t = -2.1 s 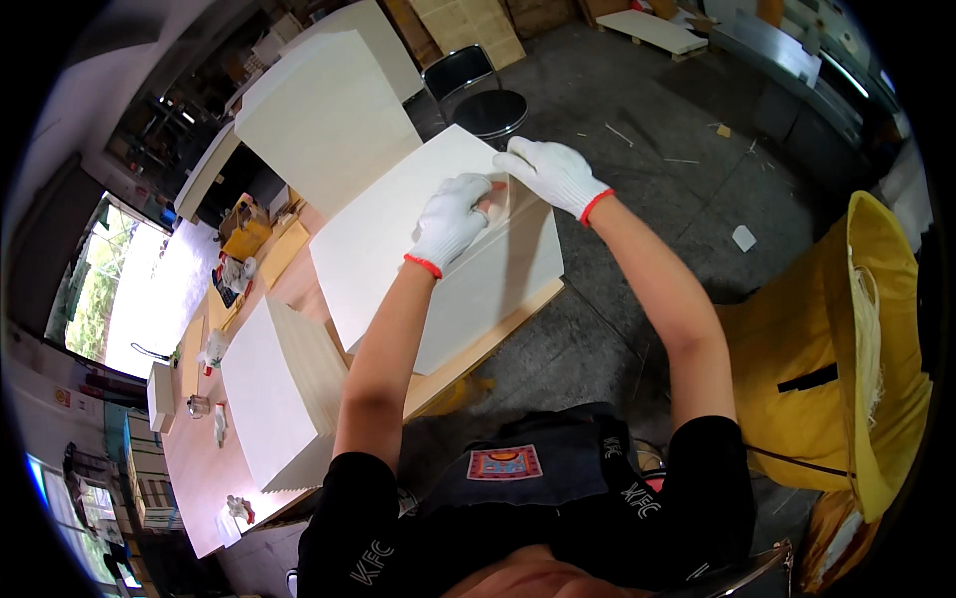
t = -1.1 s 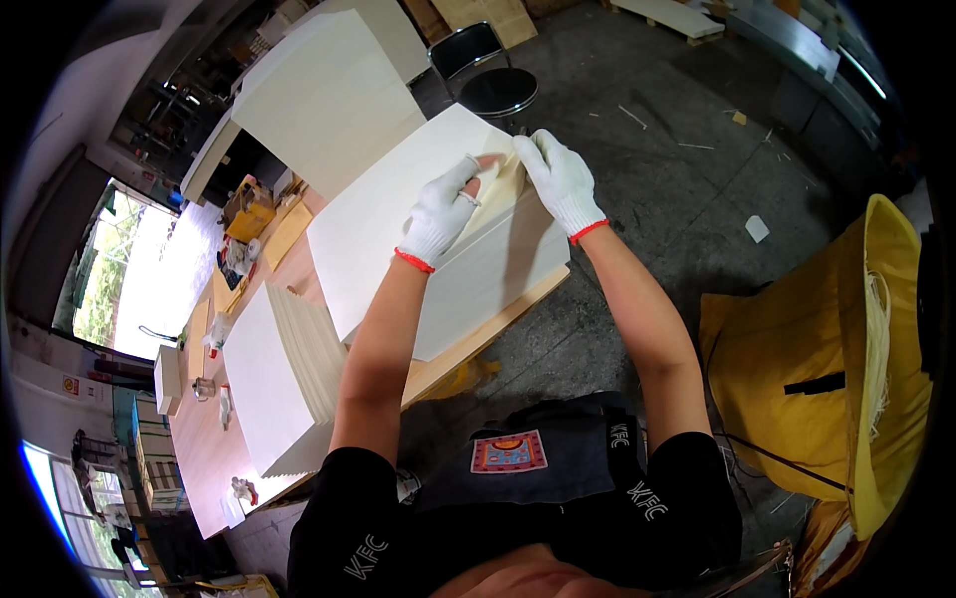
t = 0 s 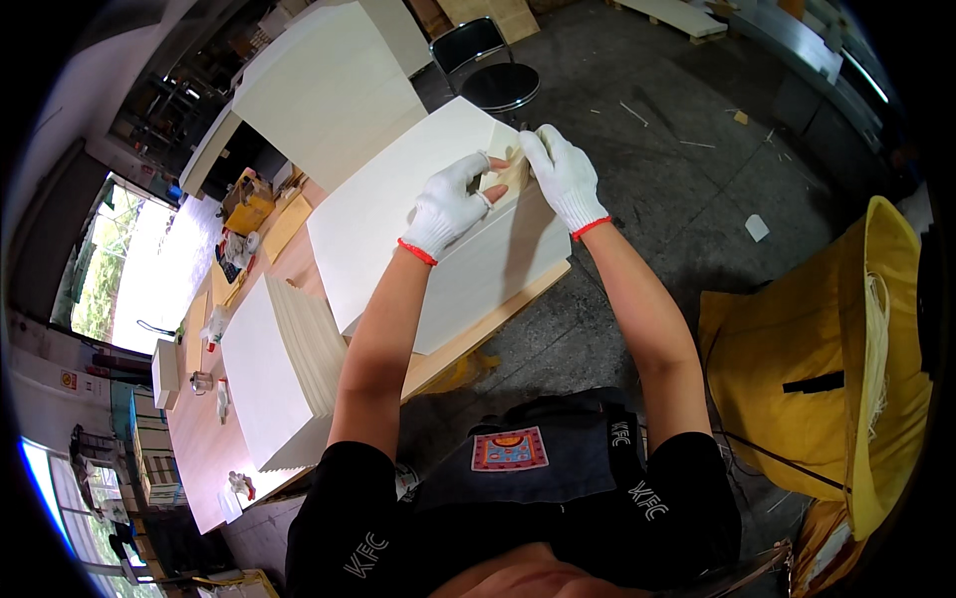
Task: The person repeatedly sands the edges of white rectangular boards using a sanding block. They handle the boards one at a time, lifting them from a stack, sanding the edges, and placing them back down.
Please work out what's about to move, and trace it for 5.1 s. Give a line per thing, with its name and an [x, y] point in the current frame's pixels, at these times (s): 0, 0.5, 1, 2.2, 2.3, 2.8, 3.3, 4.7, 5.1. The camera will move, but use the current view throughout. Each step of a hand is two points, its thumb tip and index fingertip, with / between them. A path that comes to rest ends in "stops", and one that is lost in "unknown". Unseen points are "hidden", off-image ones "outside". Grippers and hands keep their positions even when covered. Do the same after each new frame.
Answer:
left hand: [501, 189]/[498, 165] [502, 192]/[497, 168] [497, 184]/[498, 166] [493, 180]/[499, 159] [500, 190]/[501, 167] [491, 182]/[499, 156] [486, 177]/[498, 167] [502, 193]/[502, 166] [447, 192]/[439, 169]
right hand: [524, 135]/[533, 148] [523, 137]/[533, 149] [522, 137]/[533, 150] [522, 137]/[533, 153] [522, 138]/[532, 152] [531, 164]/[558, 168] [526, 132]/[534, 148] [528, 139]/[536, 150] [495, 169]/[508, 165]

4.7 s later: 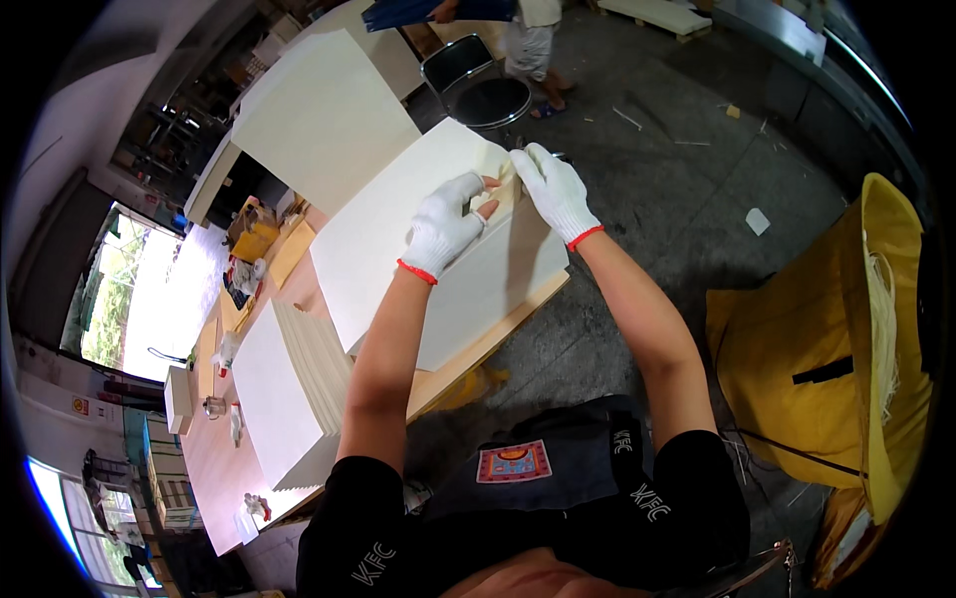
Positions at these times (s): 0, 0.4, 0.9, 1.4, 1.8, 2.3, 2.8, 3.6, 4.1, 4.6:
batch of white paper sheets: [393, 217] [382, 215] [221, 292] [220, 316] [249, 314] [253, 375] [279, 399] [277, 402] [280, 402] [272, 396]
left hand: [493, 209]/[491, 183] [440, 212]/[432, 190] [199, 321]/[191, 308] [188, 352]/[185, 333] [184, 356]/[162, 334] [236, 453]/[225, 439] [291, 483]/[280, 469] [287, 486]/[282, 488] [286, 489]/[284, 488] [269, 472]/[253, 454]
right hand: [514, 154]/[524, 164] [482, 187]/[496, 182] [362, 362]/[347, 306] [360, 359]/[334, 302] [261, 329]/[221, 302] [271, 372]/[267, 347] [340, 429]/[325, 409] [343, 425]/[330, 421] [346, 426]/[330, 424] [347, 430]/[314, 414]

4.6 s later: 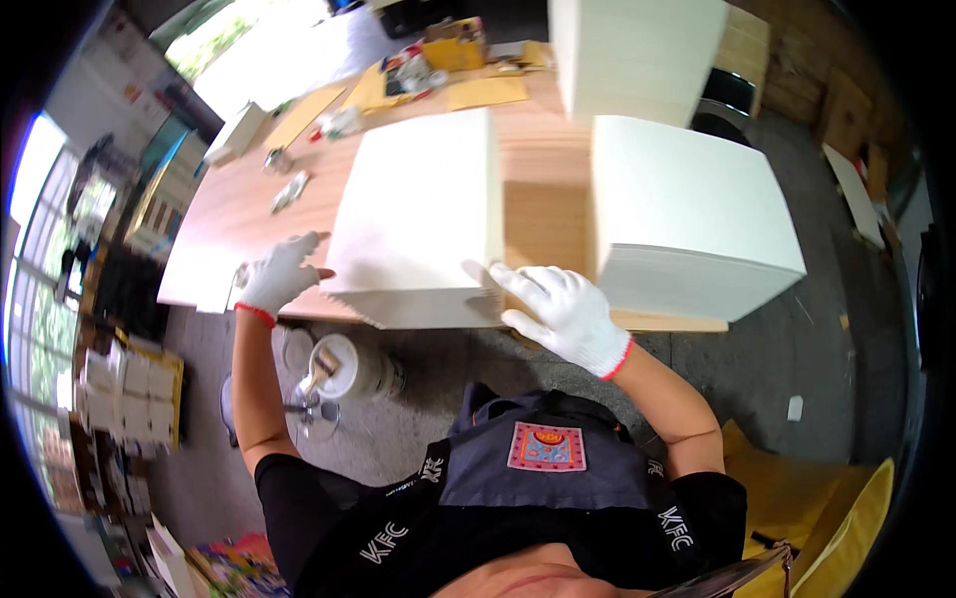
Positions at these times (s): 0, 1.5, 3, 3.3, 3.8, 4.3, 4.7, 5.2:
batch of white paper sheets: [687, 190] [671, 169] stops
left hand: [329, 273]/[324, 240] [750, 247]/[760, 226] stops
right hand: [516, 307]/[504, 264] [794, 236]/[780, 239] [789, 233]/[777, 240] stops

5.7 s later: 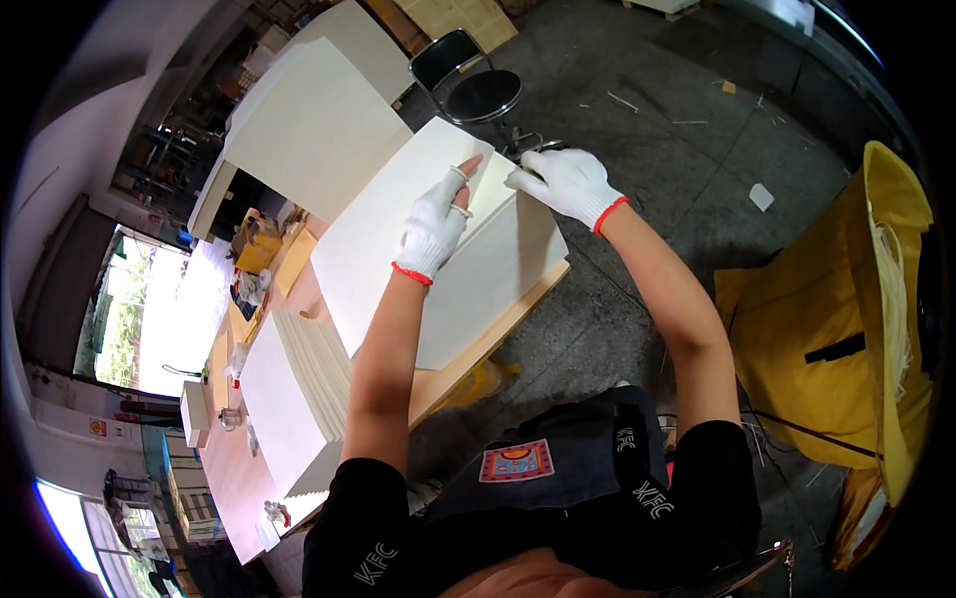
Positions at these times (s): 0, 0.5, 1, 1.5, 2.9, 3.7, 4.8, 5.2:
batch of white paper sheets: [385, 220] [384, 220] [386, 220] [385, 219] [242, 309] [254, 327] [283, 416] [281, 416]
left hand: [465, 190]/[478, 175] [470, 194]/[479, 180] [477, 200]/[481, 177] [486, 206]/[482, 183] [217, 356]/[210, 339] [202, 403]/[167, 391] [307, 485]/[295, 478] [306, 485]/[295, 484]
right hand: [514, 175]/[533, 168] [501, 148]/[514, 164] [502, 152]/[514, 164] [504, 154]/[516, 162] [383, 358]/[359, 299] [249, 309]/[252, 252] [353, 428]/[325, 413] [356, 428]/[327, 420]

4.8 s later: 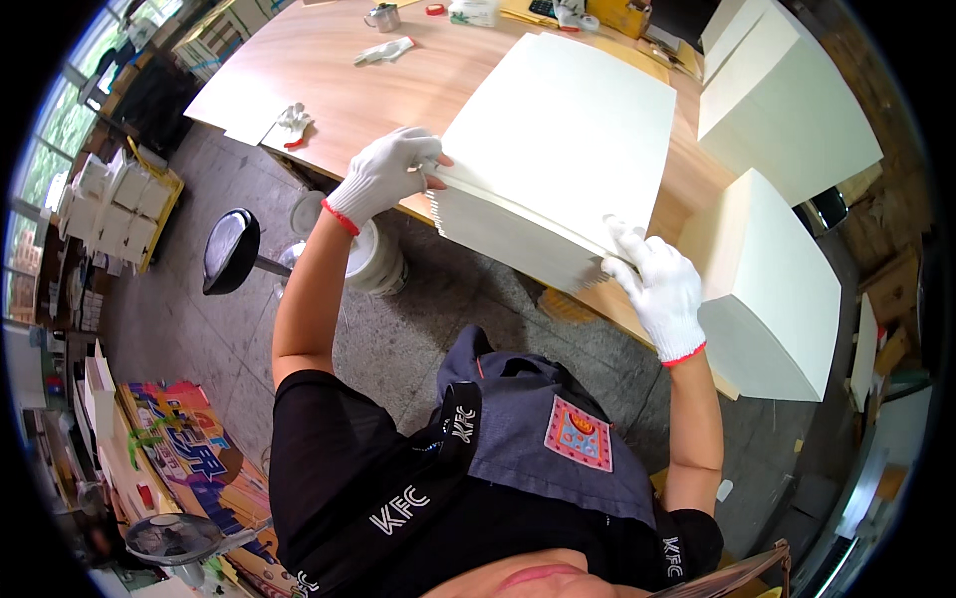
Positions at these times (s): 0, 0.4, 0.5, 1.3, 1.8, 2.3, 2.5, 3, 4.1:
batch of white paper sheets: [560, 138] [563, 135] [563, 135] [562, 133] [580, 130] stops
batch of white paper sheets: [787, 277] [787, 277] [787, 277] [787, 277] [787, 277] [787, 277] [787, 277] [766, 243] [775, 247]
left hand: [433, 185]/[436, 164] [433, 184]/[425, 167] [431, 183]/[424, 166] [421, 180]/[422, 169] [415, 182]/[415, 169] [502, 163]/[505, 136] [668, 260]/[687, 246] [800, 338]/[806, 332] [795, 346]/[807, 334]
right hand: [606, 266]/[612, 219] [605, 268]/[608, 227] [608, 267]/[610, 229] [610, 265]/[607, 236] [602, 268]/[602, 236] [715, 316]/[744, 291] [821, 369]/[827, 371] [812, 359]/[811, 371] [830, 364]/[812, 361]

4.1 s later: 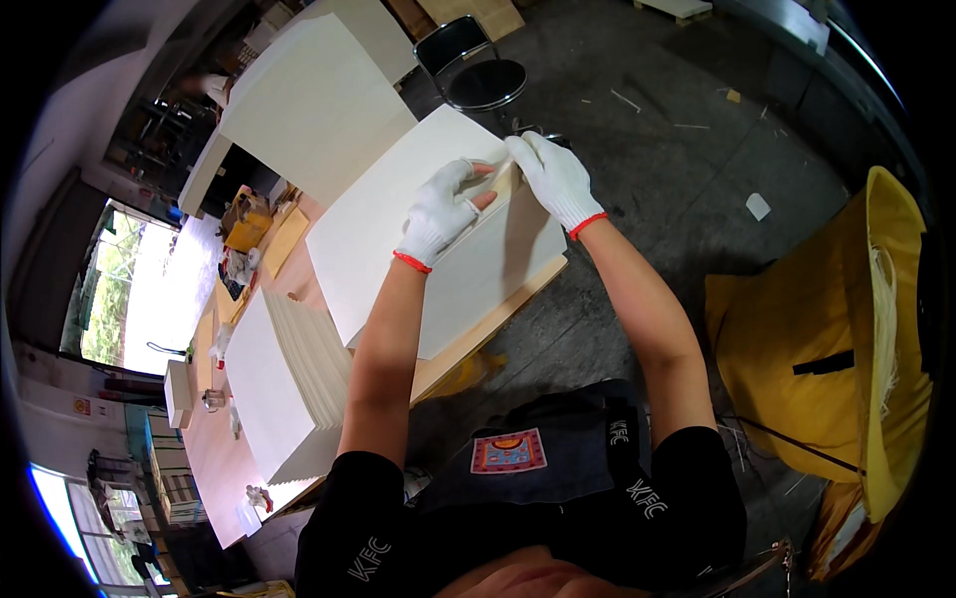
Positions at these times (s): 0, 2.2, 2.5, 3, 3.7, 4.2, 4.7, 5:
left hand: [488, 196]/[483, 171] [488, 191]/[486, 170] [490, 196]/[487, 176] [494, 197]/[487, 176] [485, 192]/[489, 171] [487, 197]/[488, 169] [469, 181]/[481, 169] [471, 183]/[483, 170]

